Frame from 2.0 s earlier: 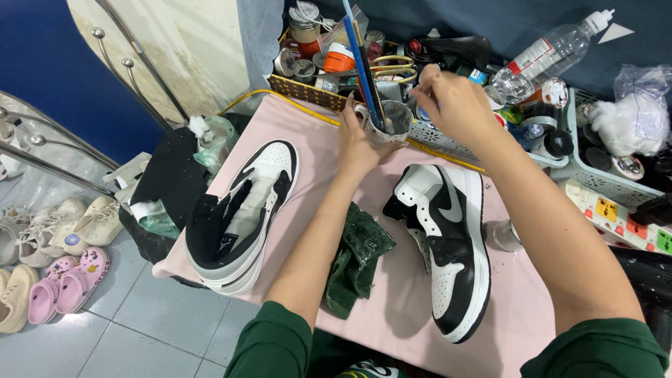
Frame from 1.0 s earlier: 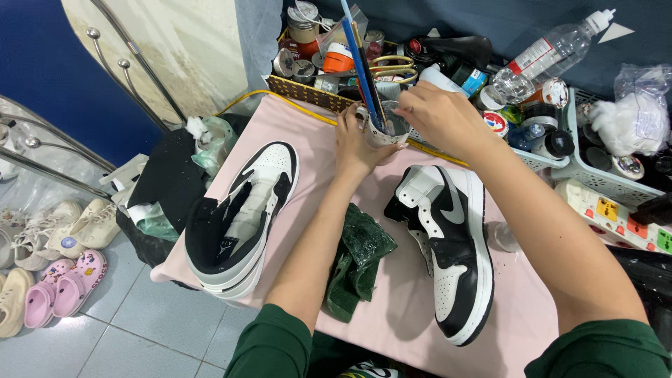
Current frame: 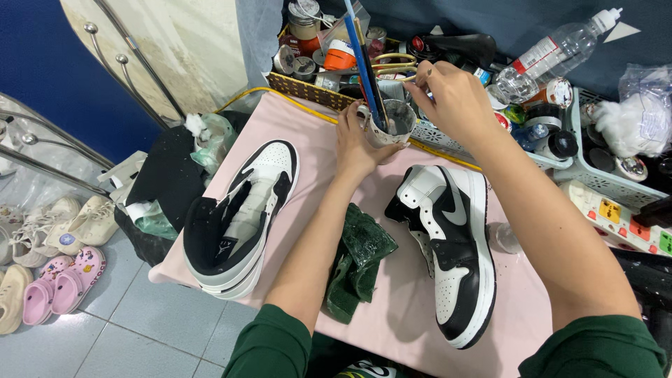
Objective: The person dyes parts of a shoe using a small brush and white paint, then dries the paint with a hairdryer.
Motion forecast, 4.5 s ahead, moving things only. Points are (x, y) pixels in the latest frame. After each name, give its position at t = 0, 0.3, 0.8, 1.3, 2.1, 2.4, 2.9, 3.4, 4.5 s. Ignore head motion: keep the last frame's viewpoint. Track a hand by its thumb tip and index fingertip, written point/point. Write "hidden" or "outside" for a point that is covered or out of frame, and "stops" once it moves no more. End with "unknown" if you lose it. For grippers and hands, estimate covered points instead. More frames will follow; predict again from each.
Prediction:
thin clear-handled paintbrush: (418, 77) (419, 84) (416, 93) (417, 85) (434, 85) (431, 89) (455, 179) (428, 203) (383, 308)
paint-stained dark green cloth: (358, 260) (358, 260) (358, 260) (358, 260) (358, 260) (358, 260) (340, 232) (335, 220) (342, 230)
left hand: (401, 148)/(355, 102) (401, 148)/(355, 102) (402, 147)/(356, 100) (403, 148)/(354, 102) (401, 148)/(345, 100) (366, 216)/(342, 176) (326, 192)/(311, 187) (307, 205)/(301, 201) (342, 260)/(340, 240)
right hand: (407, 88)/(424, 83) (409, 97)/(421, 87) (409, 111)/(417, 103) (406, 94)/(424, 88) (422, 95)/(436, 84) (425, 100)/(434, 88) (447, 171)/(457, 174) (420, 197)/(433, 194) (384, 327)/(391, 322)

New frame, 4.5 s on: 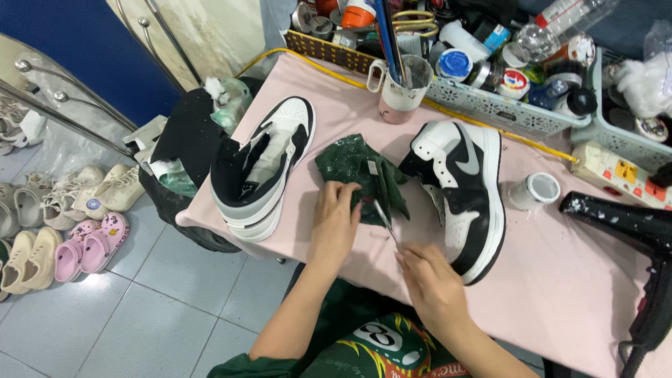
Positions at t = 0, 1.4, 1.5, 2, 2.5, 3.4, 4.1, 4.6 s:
thin clear-handled paintbrush: (399, 244) (568, 313) (585, 325) (616, 341) (642, 325) outside (662, 329) (663, 330)
small jar of white paint: (533, 191) (533, 191) (533, 191) (533, 191) (533, 191) (561, 202) (572, 217) (553, 225)
left hand: (360, 207)/(357, 189) (449, 237)/(462, 223) (474, 255)/(495, 243) (527, 296)/(562, 282) (540, 275)/(561, 254) (545, 220)/(579, 190) (537, 244)/(596, 195) (520, 247)/(574, 204)
right hand: (399, 261)/(406, 254) (637, 335)/(607, 345) (652, 348)/(621, 355) outside/(655, 370) outside outside outside (648, 309)/(666, 322)

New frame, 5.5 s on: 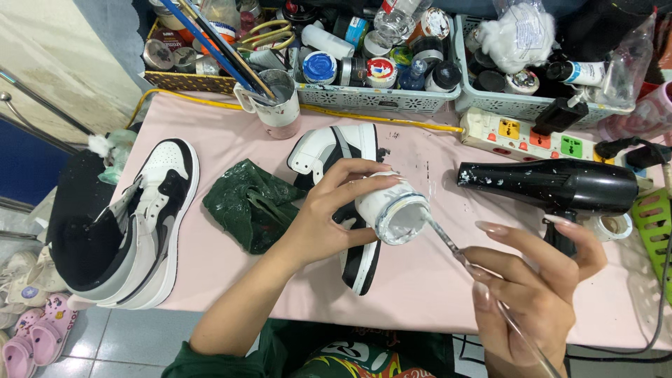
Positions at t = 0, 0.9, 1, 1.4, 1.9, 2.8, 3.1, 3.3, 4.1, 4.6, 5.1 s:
thin clear-handled paintbrush: (488, 292) (440, 297) (427, 295) (426, 295) (493, 224) (443, 279) (435, 281) (452, 281) (413, 233) (477, 206) (484, 210)
small jar of white paint: (392, 208) (363, 221) (363, 221) (361, 218) (359, 206) (357, 206) (359, 206) (356, 204) (357, 197) (351, 200) (350, 196)
left hand: (381, 237)/(395, 182) (320, 202)/(380, 184) (320, 200)/(380, 185) (317, 198)/(377, 184) (316, 192)/(366, 174) (311, 179)/(367, 174) (314, 176)/(370, 175) (313, 173)/(369, 176) (321, 179)/(361, 171) (308, 177)/(358, 175) (315, 187)/(352, 171)
right hand: (468, 269)/(481, 277) (432, 297)/(432, 294) (416, 286)/(431, 295) (413, 285)/(429, 296) (513, 213)/(505, 232) (413, 273)/(422, 261) (404, 264)/(419, 261) (406, 256)/(419, 255) (419, 219)/(434, 231) (492, 184)/(481, 202) (497, 187)/(485, 210)

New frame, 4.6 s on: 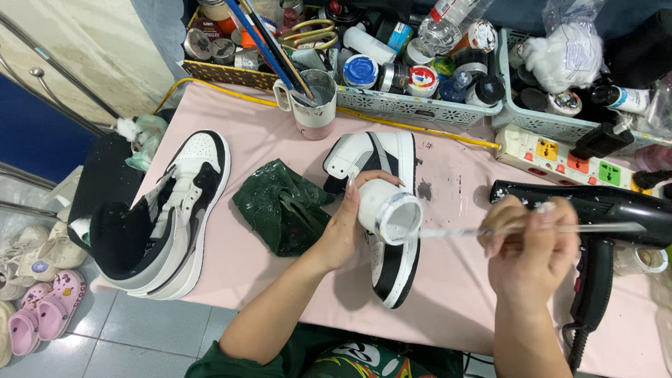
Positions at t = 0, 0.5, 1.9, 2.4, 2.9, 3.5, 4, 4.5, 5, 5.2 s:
thin clear-handled paintbrush: (520, 230) (529, 235) (459, 163) (467, 150) (467, 153) (466, 154) (477, 150) (459, 151) (466, 147) (461, 158)
small jar of white paint: (390, 211) (390, 208) (336, 177) stops
left hand: (346, 183)/(394, 185) (355, 195)/(389, 180) (294, 166)/(336, 153) stops
right hand: (540, 210)/(523, 226) (547, 215)/(528, 235) (452, 163)/(458, 174) (456, 154)/(462, 165) (454, 164)/(456, 171) (454, 162)/(456, 168) (462, 145)/(470, 157) (439, 153)/(452, 165) (447, 148)/(456, 161) (444, 158)/(456, 169)

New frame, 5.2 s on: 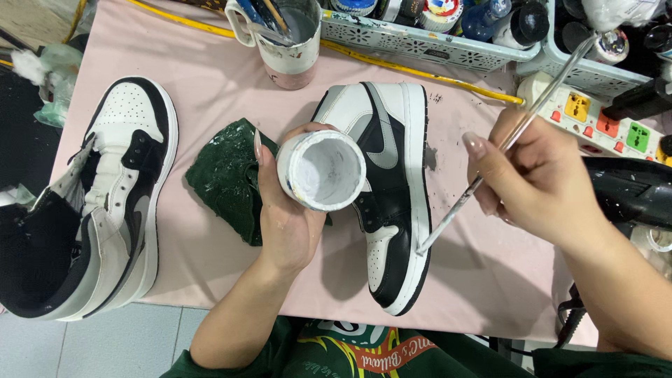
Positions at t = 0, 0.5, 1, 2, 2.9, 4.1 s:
thin clear-handled paintbrush: (506, 145) (506, 135) (494, 144) (506, 114) (522, 124) (508, 135)
right hand: (482, 143)/(495, 160) (484, 134)/(496, 149) (470, 144)/(484, 162) (481, 109)/(494, 123) (496, 121)/(508, 139) (484, 133)/(494, 150)

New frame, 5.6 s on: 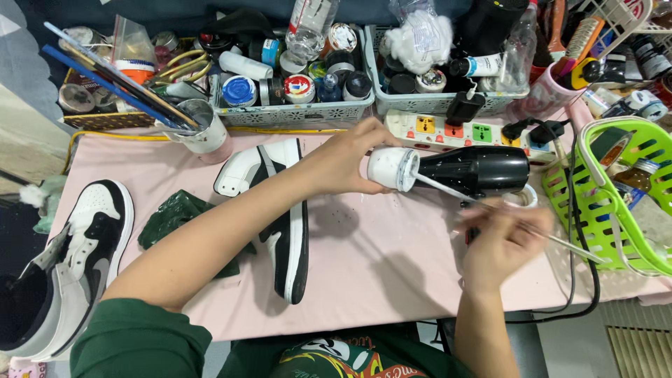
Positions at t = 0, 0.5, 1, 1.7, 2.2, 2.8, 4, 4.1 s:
thin clear-handled paintbrush: (504, 215) (505, 211) (519, 217) (369, 163) (333, 163) (344, 148) (340, 139) (341, 138)
small jar of white paint: (393, 168) (368, 169) (364, 160) stops
left hand: (384, 190)/(397, 146) (355, 185)/(373, 153) (334, 154)/(340, 103) (271, 193)/(246, 165) (270, 192)/(245, 165) (272, 192)/(247, 164) (266, 191)/(228, 164) (268, 192)/(230, 164)
right hand: (512, 202)/(513, 215) (526, 196)/(515, 214) (554, 217)/(527, 218) (354, 169)/(361, 172) (319, 180)/(330, 185) (328, 172)/(335, 175) (326, 160)/(333, 163) (325, 160)/(333, 162)

